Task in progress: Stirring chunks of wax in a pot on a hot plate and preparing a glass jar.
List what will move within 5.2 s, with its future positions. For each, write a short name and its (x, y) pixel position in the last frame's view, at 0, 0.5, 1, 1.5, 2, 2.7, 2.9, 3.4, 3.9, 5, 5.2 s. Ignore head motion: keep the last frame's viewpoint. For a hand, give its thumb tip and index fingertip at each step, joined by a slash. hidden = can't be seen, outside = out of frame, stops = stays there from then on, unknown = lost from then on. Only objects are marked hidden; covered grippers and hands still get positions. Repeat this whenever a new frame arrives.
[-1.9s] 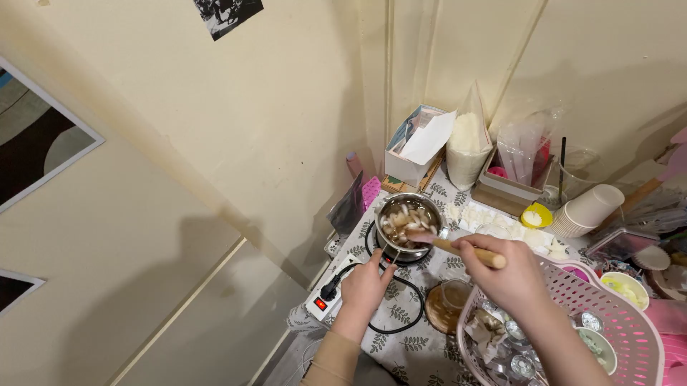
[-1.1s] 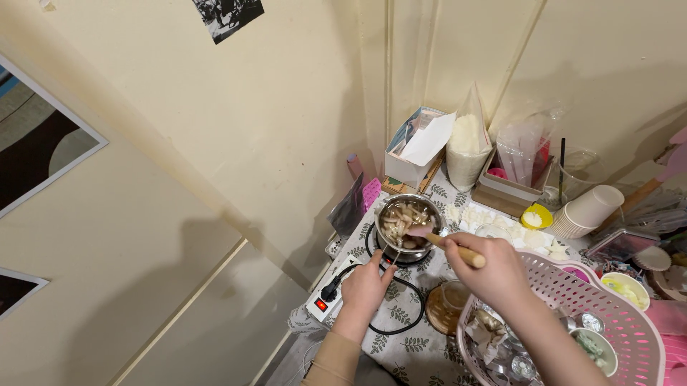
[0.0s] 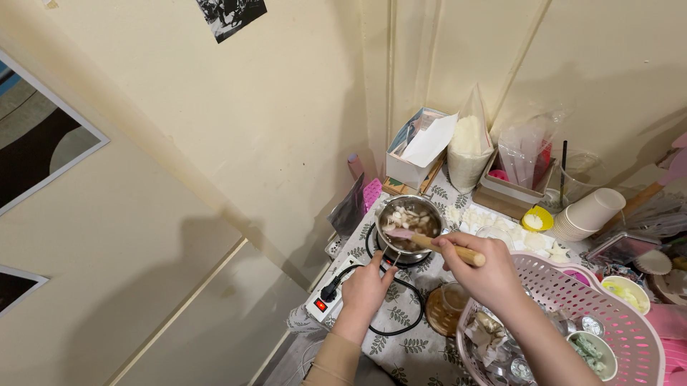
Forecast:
pink spatula with wooden handle: (427, 242) (446, 241) (430, 245) (435, 239) (438, 250) (432, 249) (441, 252) (432, 245) (440, 244) (434, 242) (433, 249)
right hand: (442, 244)/(438, 242) (455, 243)/(454, 239) (446, 247)/(441, 243) (445, 245)/(444, 240) (452, 250)/(452, 247) (445, 252)/(443, 249) (450, 248)/(452, 249) (446, 248)/(442, 243) (449, 247)/(450, 245) (444, 251)/(441, 244) (452, 254)/(446, 250)

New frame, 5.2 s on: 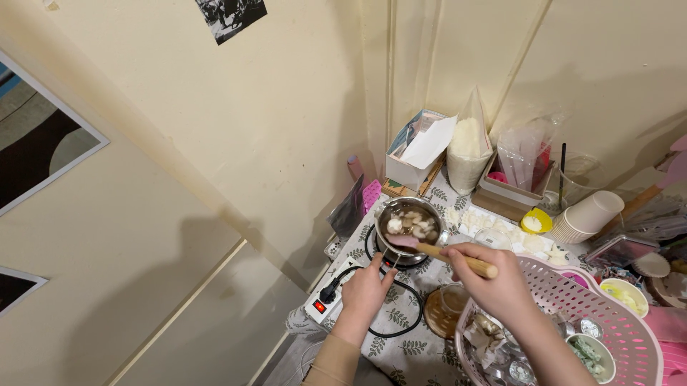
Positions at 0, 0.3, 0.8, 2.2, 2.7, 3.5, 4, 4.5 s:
pink spatula with wooden handle: (433, 251) (447, 248) (439, 256) (476, 264) (501, 285) (567, 318) (546, 328) (542, 320)
right hand: (452, 256)/(446, 252) (456, 252)/(456, 253) (451, 255)/(450, 253) (565, 276)/(516, 274) (587, 305)/(551, 308) outside/(563, 374) outside/(528, 374) (535, 348)/(533, 332)

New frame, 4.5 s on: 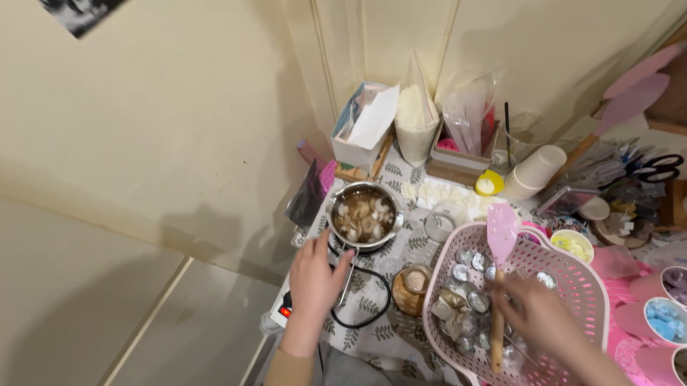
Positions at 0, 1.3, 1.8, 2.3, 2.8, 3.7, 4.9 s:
white flower-shaped wax piece: (409, 191) (401, 195) (379, 191) (366, 214) stops
left hand: (350, 252)/(326, 229) (359, 185)/(340, 165) (368, 187)/(369, 198) (358, 196)/(370, 212) (359, 198)/(371, 213) (348, 196)/(359, 215) (359, 192)/(365, 209)
right hand: (493, 300)/(490, 284) (408, 205)/(402, 189) (395, 181)/(392, 188) (374, 199)/(373, 218) (373, 196)/(368, 215) (386, 198)/(387, 226) (371, 198)/(370, 214)

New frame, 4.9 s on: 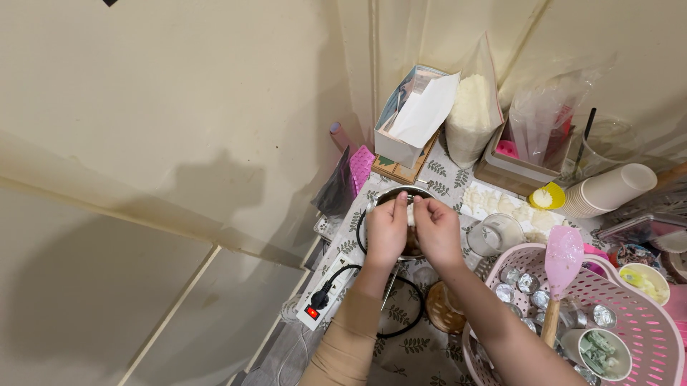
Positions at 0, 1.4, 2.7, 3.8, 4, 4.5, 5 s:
white flower-shaped wax piece: (473, 198) (468, 195) (439, 197) (416, 225) (420, 224) (424, 225) (416, 224)
left hand: (405, 193)/(407, 211) (404, 224)/(401, 222) (427, 196)/(420, 204) (418, 201)/(425, 224) (416, 200)/(420, 224) (414, 213)/(409, 226) (420, 202)/(415, 218)
right hand: (416, 200)/(412, 218) (470, 193)/(477, 191) (452, 189)/(450, 193) (435, 206)/(421, 232) (441, 207)/(431, 235) (440, 212)/(437, 237) (424, 211)/(419, 226)

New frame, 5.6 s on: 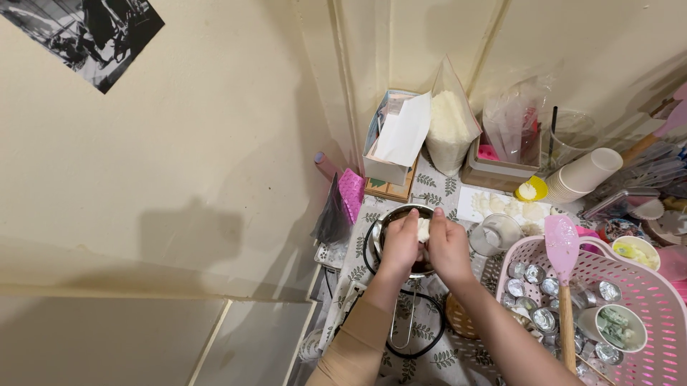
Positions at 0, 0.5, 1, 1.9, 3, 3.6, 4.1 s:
white flower-shaped wax piece: (423, 228) (399, 225) (404, 225) hidden hidden hidden hidden
white flower-shaped wax piece: (481, 204) (481, 204) (481, 204) (481, 204) (476, 200) (468, 188) (445, 235)
left hand: (413, 211)/(425, 228) (395, 209)/(394, 230) (408, 227)/(403, 221) (399, 231)/(392, 217) (408, 215)/(400, 201) (422, 215)/(414, 201) (433, 230)/(434, 236)
right hand: (436, 212)/(428, 241) (425, 219)/(429, 233) (437, 220)/(428, 219) (488, 192)/(491, 188) (480, 205)/(483, 198) (490, 193)/(487, 191) (452, 224)/(445, 230)

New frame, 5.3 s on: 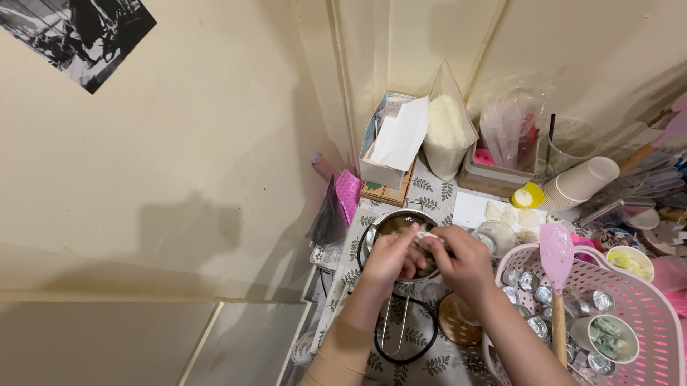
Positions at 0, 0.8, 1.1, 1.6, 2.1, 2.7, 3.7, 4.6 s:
white flower-shaped wax piece: (425, 239) (425, 246) (426, 254) (426, 249) (433, 242) (414, 244) (407, 244) (407, 244)
white flower-shaped wax piece: (494, 211) (494, 211) (494, 211) (494, 211) (494, 211) (494, 211) (484, 212) (485, 196)
left hand: (414, 227)/(422, 251) (422, 222)/(417, 246) (425, 223)/(420, 246) (422, 221)/(418, 246) (411, 229)/(408, 242) (391, 224)/(389, 220) (393, 234)/(394, 230) (399, 226)/(401, 219)
right hand: (433, 237)/(436, 234) (427, 227)/(429, 241) (432, 229)/(434, 255) (431, 226)/(437, 252) (439, 221)/(447, 249) (419, 238)/(425, 238) (483, 218)/(488, 207) (480, 206)/(494, 202)

